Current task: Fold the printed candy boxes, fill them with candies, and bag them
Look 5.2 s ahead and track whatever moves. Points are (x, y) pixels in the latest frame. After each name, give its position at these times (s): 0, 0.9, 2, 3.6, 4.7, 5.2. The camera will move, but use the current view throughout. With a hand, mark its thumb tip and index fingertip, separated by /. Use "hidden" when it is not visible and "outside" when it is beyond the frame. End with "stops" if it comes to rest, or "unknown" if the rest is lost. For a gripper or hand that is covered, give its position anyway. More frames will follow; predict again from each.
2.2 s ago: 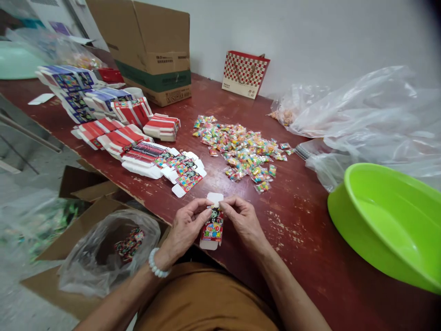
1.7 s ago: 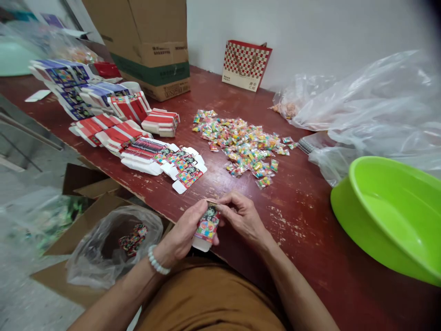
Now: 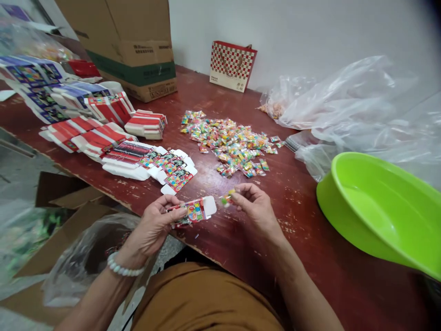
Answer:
printed candy box: (194, 211) (201, 231) (196, 232) (188, 235) hidden hidden
left hand: (190, 210)/(179, 206) (206, 205)/(213, 208) (204, 209)/(214, 208) (195, 202)/(207, 216) (114, 226)/(112, 219) (167, 194)/(160, 180)
right hand: (231, 193)/(236, 190) (207, 213)/(207, 206) (206, 219)/(202, 220) (198, 229)/(188, 224) (185, 196)/(192, 176) (188, 178)/(197, 175)

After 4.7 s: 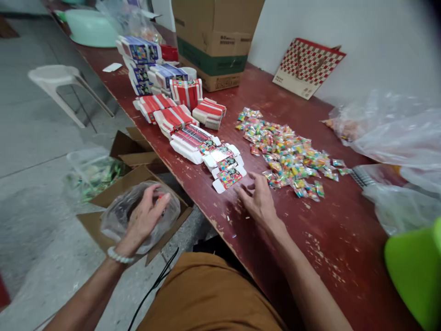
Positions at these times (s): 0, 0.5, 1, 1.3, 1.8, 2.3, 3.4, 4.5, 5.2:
printed candy box: (229, 177) (229, 177) (249, 215) (250, 213) (255, 215) (248, 231) (246, 224) (222, 262) (241, 230)
left hand: (174, 194)/(170, 187) (220, 182)/(216, 167) (260, 240)/(258, 241) (270, 228)/(262, 225) (257, 216)/(249, 192) (258, 214)/(251, 204) (255, 201)/(259, 223) (223, 266)/(225, 251) (251, 236)/(250, 221)
right hand: (233, 190)/(244, 172) (241, 173)/(247, 173) (264, 195)/(260, 189) (261, 211)/(251, 204) (264, 208)/(264, 196) (259, 213)/(259, 210) (255, 207)/(253, 209) (278, 181)/(281, 178) (251, 215)/(251, 218)

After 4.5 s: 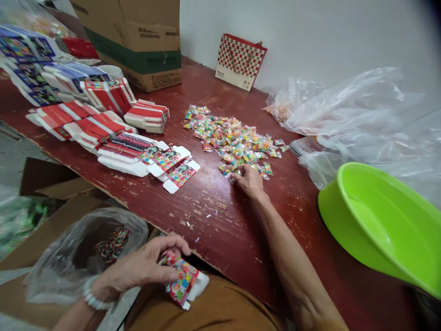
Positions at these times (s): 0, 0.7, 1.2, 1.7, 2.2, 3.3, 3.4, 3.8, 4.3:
printed candy box: (182, 279) (192, 240) (193, 243) (190, 243) (189, 245) (184, 247) (184, 246) stops
left hand: (181, 285)/(187, 265) (204, 242)/(203, 225) (198, 212)/(205, 221) (188, 203)/(214, 209) (197, 216)/(210, 205) (190, 215)/(205, 206) (189, 213)/(205, 205) (188, 212)/(205, 204) (186, 211)/(205, 208)
right hand: (233, 174)/(235, 170) (200, 220)/(202, 222) (200, 220)/(199, 217) (195, 221)/(198, 225) (201, 224)/(197, 228) unknown

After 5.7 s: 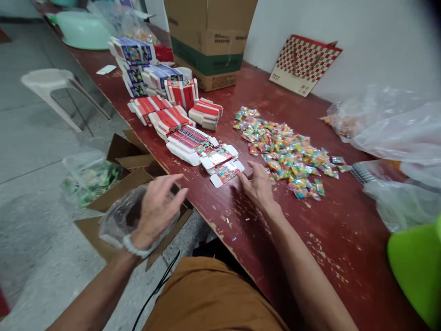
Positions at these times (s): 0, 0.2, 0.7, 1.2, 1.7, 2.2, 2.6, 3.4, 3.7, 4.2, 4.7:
printed candy box: (227, 172) (226, 172) (236, 208) (249, 226) (254, 220) (252, 234) (247, 234) (246, 233) (241, 233) (228, 261) (222, 230)
right hand: (238, 174)/(245, 165) (226, 174)/(239, 168) (255, 187)/(256, 187) (272, 208)/(264, 194) (265, 209)/(265, 198) (261, 214)/(261, 215) (259, 213)/(258, 214) (256, 216)/(254, 218) (253, 221)/(246, 223) (262, 178)/(262, 176) (255, 212)/(253, 201)

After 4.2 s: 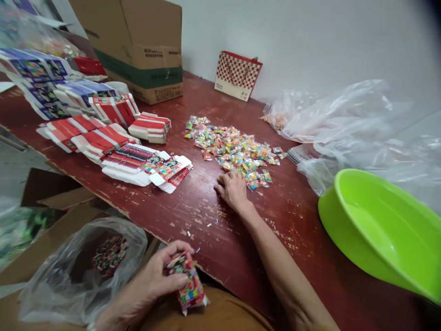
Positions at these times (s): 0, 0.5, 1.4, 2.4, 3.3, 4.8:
printed candy box: (187, 280) (177, 249) (189, 252) (185, 251) (72, 254) hidden
printed candy box: hidden hidden hidden hidden (166, 172) (199, 194)
small pile of flat printed boxes: (172, 172) (172, 172) (172, 172) (172, 172) (172, 172) (190, 189)
left hand: (190, 278)/(194, 260) (186, 250)/(190, 240) (196, 224)/(204, 230) (189, 215)/(210, 218) (69, 225)/(79, 209) (186, 184)/(183, 171)
right hand: (219, 182)/(219, 180) (205, 219)/(205, 209) (195, 232)/(196, 223) (190, 234)/(194, 240) (198, 213)/(201, 202) (214, 185)/(218, 188)

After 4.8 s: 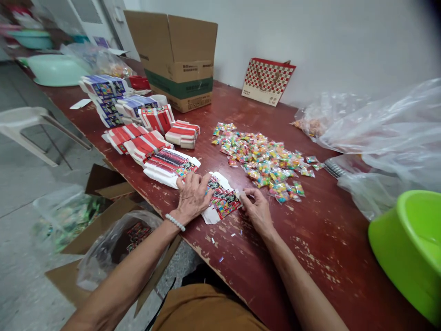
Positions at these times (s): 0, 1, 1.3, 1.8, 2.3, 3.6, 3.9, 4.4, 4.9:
printed candy box: (225, 201) (230, 227) (237, 226) (238, 231) (236, 248) (232, 252) (231, 257) (205, 293) (214, 250)
small candy packet: hidden hidden hidden hidden hidden hidden hidden (251, 172) (238, 214)
left hand: (213, 189)/(209, 176) (252, 235)/(242, 233) (251, 240)/(241, 233) (245, 235)/(235, 214) (233, 229)/(233, 220) (235, 223)/(243, 224) (231, 222)/(241, 223) (206, 291)/(204, 277) (222, 248)/(222, 242)
right hand: (240, 193)/(243, 196) (238, 220)/(229, 215) (243, 213)/(238, 216) (241, 215)/(246, 206) (242, 223)/(244, 224) (238, 228)/(237, 231) (240, 239)/(230, 241) (253, 174)/(250, 170) (245, 205)/(244, 202)

